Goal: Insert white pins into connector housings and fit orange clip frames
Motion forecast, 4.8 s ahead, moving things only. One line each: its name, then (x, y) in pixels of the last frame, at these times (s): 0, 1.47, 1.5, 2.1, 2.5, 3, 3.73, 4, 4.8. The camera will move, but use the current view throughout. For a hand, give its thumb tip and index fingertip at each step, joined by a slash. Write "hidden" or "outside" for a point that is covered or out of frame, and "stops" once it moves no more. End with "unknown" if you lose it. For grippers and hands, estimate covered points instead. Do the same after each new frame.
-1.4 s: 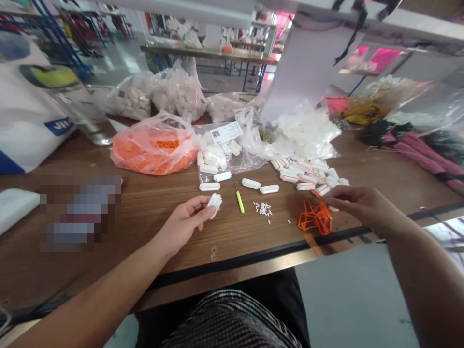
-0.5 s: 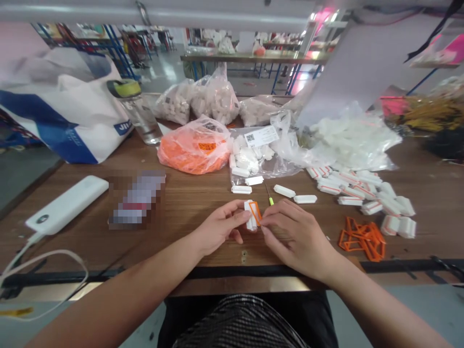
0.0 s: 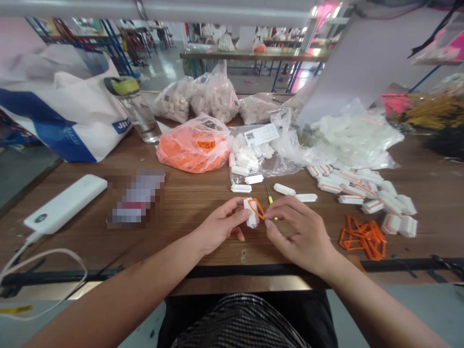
orange clip frame: (257, 210) (261, 213) (261, 213) (260, 217) (259, 218) (259, 214) (259, 215) stops
left hand: (253, 212)/(256, 207) (257, 218)/(258, 209) stops
right hand: (269, 219)/(265, 222) (262, 214)/(263, 221) (262, 214)/(264, 221) (262, 216)/(260, 216) (262, 214)/(260, 215) (259, 216)/(258, 213) (262, 215)/(257, 204) stops

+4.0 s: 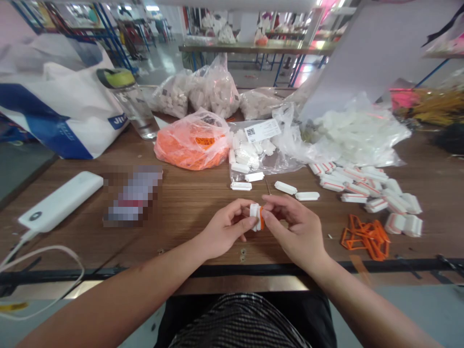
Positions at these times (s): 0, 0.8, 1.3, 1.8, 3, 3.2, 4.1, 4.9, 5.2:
orange clip frame: (261, 217) (260, 218) (256, 213) (256, 214) (249, 210) (250, 210) (253, 211) (255, 220) (253, 222)
left hand: (260, 220)/(259, 209) (259, 220)/(260, 210) (257, 213)/(259, 209) (258, 213)/(258, 209) (248, 201)/(249, 202) (249, 202)/(251, 202) (256, 218)/(260, 200) (257, 219)/(266, 209) (258, 216)/(267, 210)
right hand: (265, 212)/(261, 200) (263, 213)/(259, 199) (260, 216)/(254, 197) (259, 216)/(255, 195) (260, 224)/(257, 225) (261, 225)/(256, 227) (260, 218)/(258, 220) stops

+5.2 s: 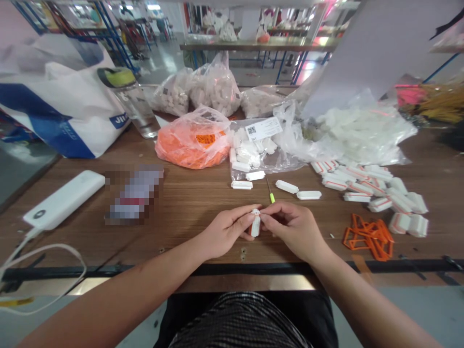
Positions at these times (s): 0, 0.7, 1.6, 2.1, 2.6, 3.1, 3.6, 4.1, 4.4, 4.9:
white connector housing: (255, 222) (253, 225) (256, 211) (255, 210) hidden hidden hidden hidden hidden hidden
orange clip frame: (254, 220) (253, 225) (256, 211) (256, 208) hidden hidden hidden hidden hidden hidden
white connector housing: (309, 195) (309, 195) (309, 195) (309, 195) (309, 195) (311, 194) (268, 217) (258, 226) stops
left hand: (258, 214)/(268, 208) (254, 210)/(261, 212) (254, 213)/(255, 198) (251, 209)/(251, 199) (251, 207)/(254, 204) (250, 209)/(253, 205) (258, 213)/(263, 206) (250, 226)/(266, 218) (256, 230)/(262, 221) (249, 234)/(256, 226)
right hand: (260, 215)/(260, 220) (256, 221)/(255, 217) (263, 216)/(264, 215) (261, 218)/(264, 213) (347, 177)/(347, 176) (315, 200)/(304, 188) (260, 220)/(258, 213) (299, 210)/(291, 210) (304, 204)/(302, 208) (302, 210)/(303, 214)

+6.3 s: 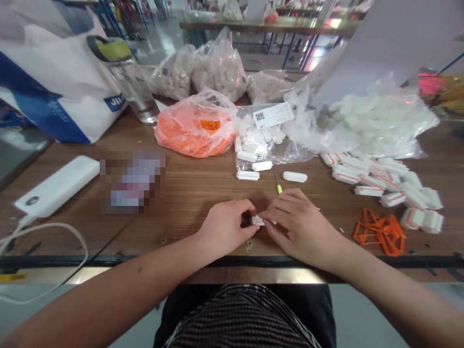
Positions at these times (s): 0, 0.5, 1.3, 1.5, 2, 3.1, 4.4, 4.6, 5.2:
left hand: (255, 225)/(253, 220) (255, 224)/(253, 220) (254, 223)/(253, 218) (254, 223)/(254, 218) (256, 223)/(254, 218) (254, 223)/(254, 218) (255, 224)/(251, 212) stops
right hand: (266, 218)/(264, 228) (290, 200)/(284, 205) (297, 195)/(299, 202) (289, 198)/(289, 206) (263, 214)/(263, 221) (306, 198)/(303, 202) (260, 214)/(260, 221) (260, 215)/(263, 222) (268, 214)/(263, 219)

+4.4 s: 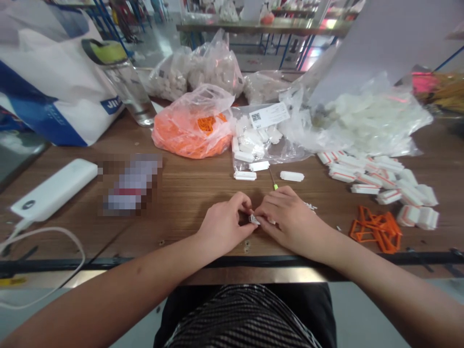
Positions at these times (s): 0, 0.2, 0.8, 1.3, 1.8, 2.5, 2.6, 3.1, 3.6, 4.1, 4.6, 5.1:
right hand: (257, 214)/(258, 221) (257, 215)/(260, 222) (264, 214)/(260, 219) (293, 196)/(291, 203) (298, 197)/(295, 205) (293, 199)/(295, 206) (286, 200)/(287, 206) (259, 214)/(261, 220) (279, 205)/(272, 210) (304, 199)/(304, 206) (303, 200)/(305, 208) (272, 212)/(274, 219)

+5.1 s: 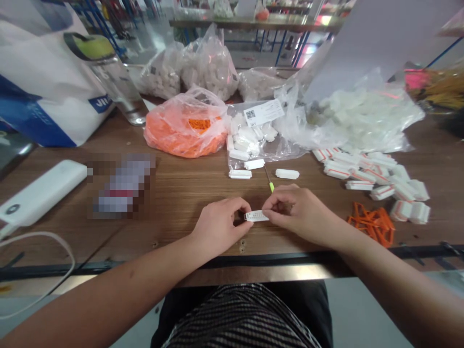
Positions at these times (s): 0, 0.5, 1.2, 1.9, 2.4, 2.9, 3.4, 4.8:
right hand: (267, 211)/(269, 218) (258, 215)/(261, 224) (305, 199)/(307, 206) (304, 197)/(305, 205) (283, 205)/(282, 211) (256, 211)/(261, 220) (259, 213)/(259, 222) (307, 196)/(306, 204)

